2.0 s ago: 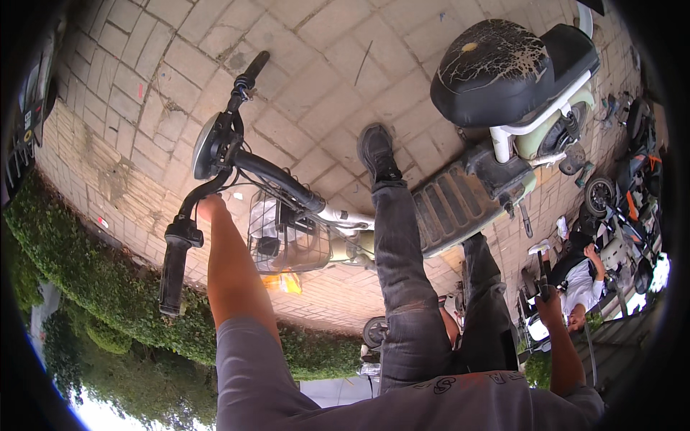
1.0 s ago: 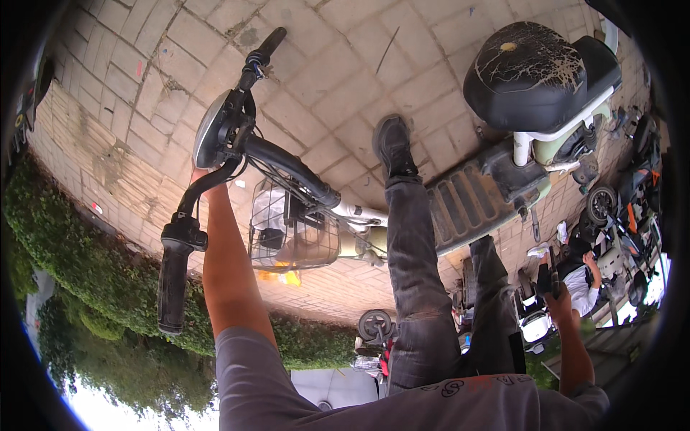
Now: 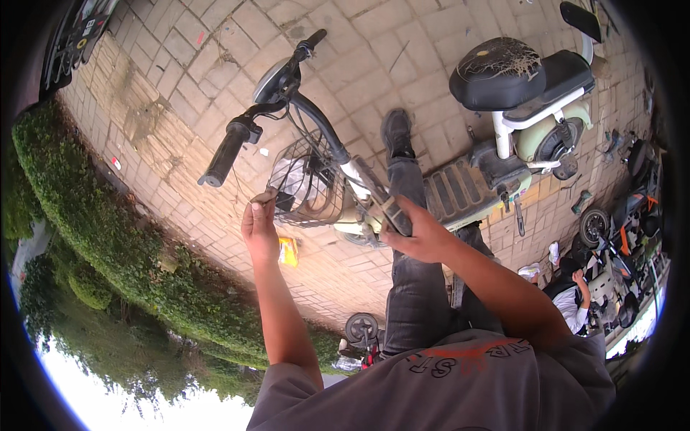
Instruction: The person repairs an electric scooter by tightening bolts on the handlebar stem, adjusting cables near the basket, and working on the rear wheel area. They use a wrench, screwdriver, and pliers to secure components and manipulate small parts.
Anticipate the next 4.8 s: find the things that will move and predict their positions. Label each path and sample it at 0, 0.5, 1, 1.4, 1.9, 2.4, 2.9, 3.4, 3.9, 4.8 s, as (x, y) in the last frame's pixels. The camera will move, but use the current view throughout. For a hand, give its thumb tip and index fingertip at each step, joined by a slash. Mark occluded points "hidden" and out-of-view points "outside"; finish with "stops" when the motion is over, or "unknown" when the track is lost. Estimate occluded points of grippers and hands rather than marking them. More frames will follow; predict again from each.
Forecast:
black-handled pliers: (383, 199) (291, 165) (292, 139) (296, 144) (313, 125) (507, 224) (536, 213) (536, 206) (535, 205) (541, 207)
thin black brake cable: hidden hidden hidden hidden hidden hidden (518, 135) (530, 116) (534, 113) (512, 92)
left hand: (254, 204)/(267, 196) (248, 186)/(256, 175) (207, 205)/(218, 200) (252, 187)/(266, 180) (216, 232)/(231, 205) (509, 200)/(503, 195) (513, 168)/(504, 164) (524, 162)/(518, 159) (528, 159)/(522, 154) (510, 143)/(496, 136)
right hand: (385, 237)/(384, 216) (271, 179)/(268, 180) (277, 155)/(276, 153) (283, 159)/(279, 162) (297, 134)/(296, 137) (500, 233)/(505, 224) (533, 216)/(528, 223) (536, 212)/(529, 218) (537, 213)/(530, 217) (545, 213)/(538, 218)

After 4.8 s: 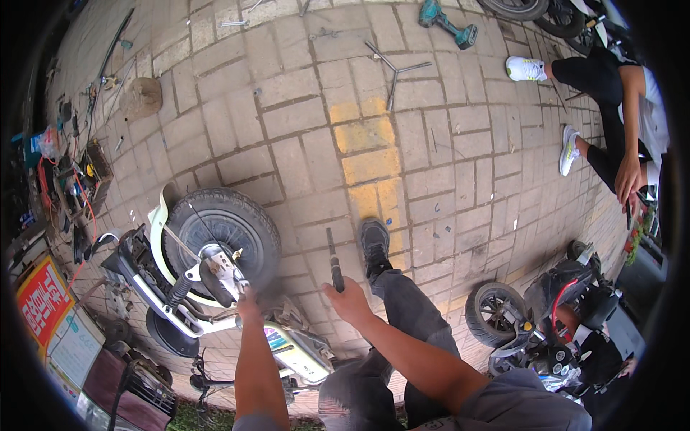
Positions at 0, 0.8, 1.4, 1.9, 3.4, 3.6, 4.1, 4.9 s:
black-handled pliers: (335, 264) (304, 86) (308, 66) stops
small clear plastic parts bag: hidden outside outside outside (315, 228) (313, 226) (315, 217) (313, 226)
thin black brake cable: (213, 242) (233, 243) (226, 255) (229, 254) stops
left hand: (245, 286)/(248, 286) (257, 289)/(257, 287) (257, 298)/(255, 296) (257, 301)/(258, 296) (317, 221)/(318, 217) (313, 222)/(317, 219) (323, 217)/(329, 218) (314, 235)/(302, 233)
right hand: (325, 285)/(334, 294) (325, 104)/(327, 88) outside outside (324, 218)/(328, 206) (328, 217)/(328, 203) (314, 208)/(324, 202) (308, 213)/(311, 213)

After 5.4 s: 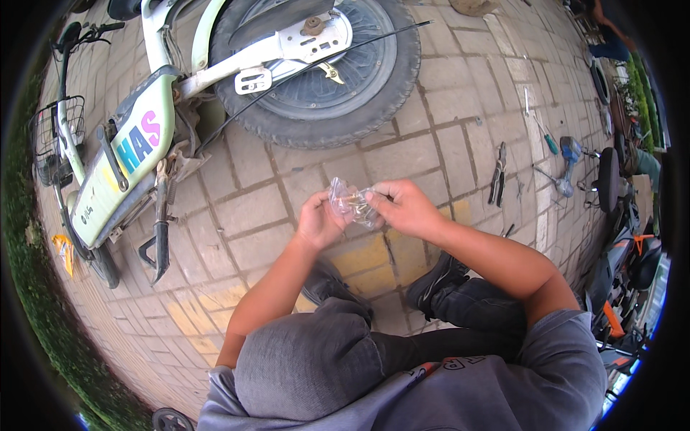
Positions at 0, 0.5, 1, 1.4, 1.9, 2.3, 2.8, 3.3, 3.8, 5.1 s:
green-handled screwdriver: (549, 140) (549, 140) (549, 140) (549, 140) (549, 140) (541, 141) (524, 106) (510, 104) (351, 128) (177, 96)
small silver wrench: (526, 101) (526, 101) (526, 101) (526, 101) (526, 101) (526, 101) (526, 101) (486, 84) (265, 122) (274, 125)
small clear plastic parts bag: (354, 204) (374, 208) (420, 194) stops
left hand: (328, 190)/(345, 182) (341, 191)/(351, 190) (328, 199)/(335, 197) (315, 203)/(314, 196) (328, 210)/(328, 207) (309, 238)/(309, 240) (299, 252)/(300, 251) (339, 207)/(336, 201) (289, 123)/(299, 113) (281, 99)/(289, 88)
right hand: (368, 199)/(366, 205) (387, 197)/(392, 202) (523, 186)/(529, 190) (521, 230)/(520, 238) (501, 225)/(505, 230) (542, 152)/(544, 146) (518, 112)/(522, 113) (496, 106)/(499, 110) (371, 152)/(364, 117) (162, 66)/(192, 84)

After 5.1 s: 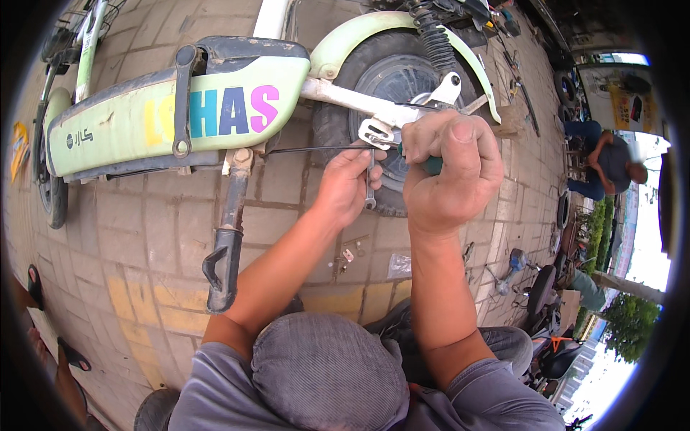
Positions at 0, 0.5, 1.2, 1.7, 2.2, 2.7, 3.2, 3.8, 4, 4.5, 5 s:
green-handled screwdriver: (430, 164) (413, 139) (457, 145) (425, 134) (434, 140) (434, 136) (433, 132) (422, 132) (418, 132) (419, 136) (420, 138)
left hand: (368, 152)/(379, 148) (365, 150)/(374, 147) (367, 150)/(378, 147) (360, 149)/(372, 146) (359, 147)/(369, 143) (361, 148)/(368, 140) (363, 144)/(370, 144) (365, 133)/(375, 138) stops
right hand: (439, 128)/(427, 153) (424, 113)/(445, 122) (433, 137)/(438, 154) (436, 111)/(431, 135) (464, 105)/(435, 120) (429, 160)/(432, 131) (445, 141)/(439, 122) (433, 138)/(427, 118) (434, 126)/(443, 109) (442, 145)/(440, 120) (449, 145)/(442, 116)

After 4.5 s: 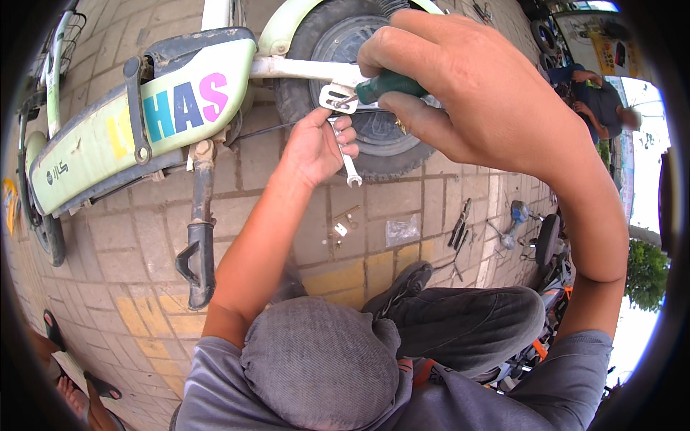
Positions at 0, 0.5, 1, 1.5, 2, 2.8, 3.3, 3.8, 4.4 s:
right hand: (401, 93)/(393, 65) (410, 91)/(394, 60) (406, 91)/(384, 65) (417, 104)/(389, 78) (410, 99)/(383, 76) (413, 104)/(381, 80) (413, 101)/(377, 83) (402, 111)/(371, 86) (413, 104)/(395, 89)

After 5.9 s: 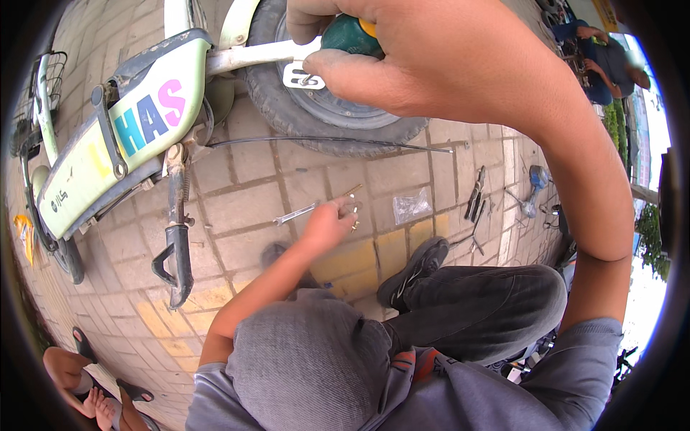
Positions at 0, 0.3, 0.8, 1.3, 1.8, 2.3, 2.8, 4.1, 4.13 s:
green-handled screwdriver: (347, 37) (343, 32) (340, 36) (332, 44) (406, 50) (363, 208) (352, 175) (310, 163) (308, 162)
brass cable bracket with adjuster: (351, 219) (289, 123) (289, 107) (285, 105) (298, 111) (325, 112) (325, 111) (300, 110) (300, 109)
long brass bolt: (350, 191) (350, 191) (350, 191) (350, 191) (350, 191) (350, 191) (348, 166) (302, 106) (302, 106)
left hand: (348, 217)/(347, 206) (304, 125)/(299, 110) (312, 95)/(308, 84) (305, 92)/(306, 79) (300, 78)/(305, 75) (300, 76)/(304, 79) (297, 77)/(300, 81) (295, 97)/(302, 80) (295, 97)/(302, 80)
right hand: (338, 65)/(344, 36) (331, 60)/(345, 32) (334, 59)/(340, 38) (333, 73)/(335, 33) (410, 69)/(416, 40) (361, 215)/(364, 206) (347, 177)/(350, 171) (313, 104)/(313, 107) (314, 103)/(314, 106)

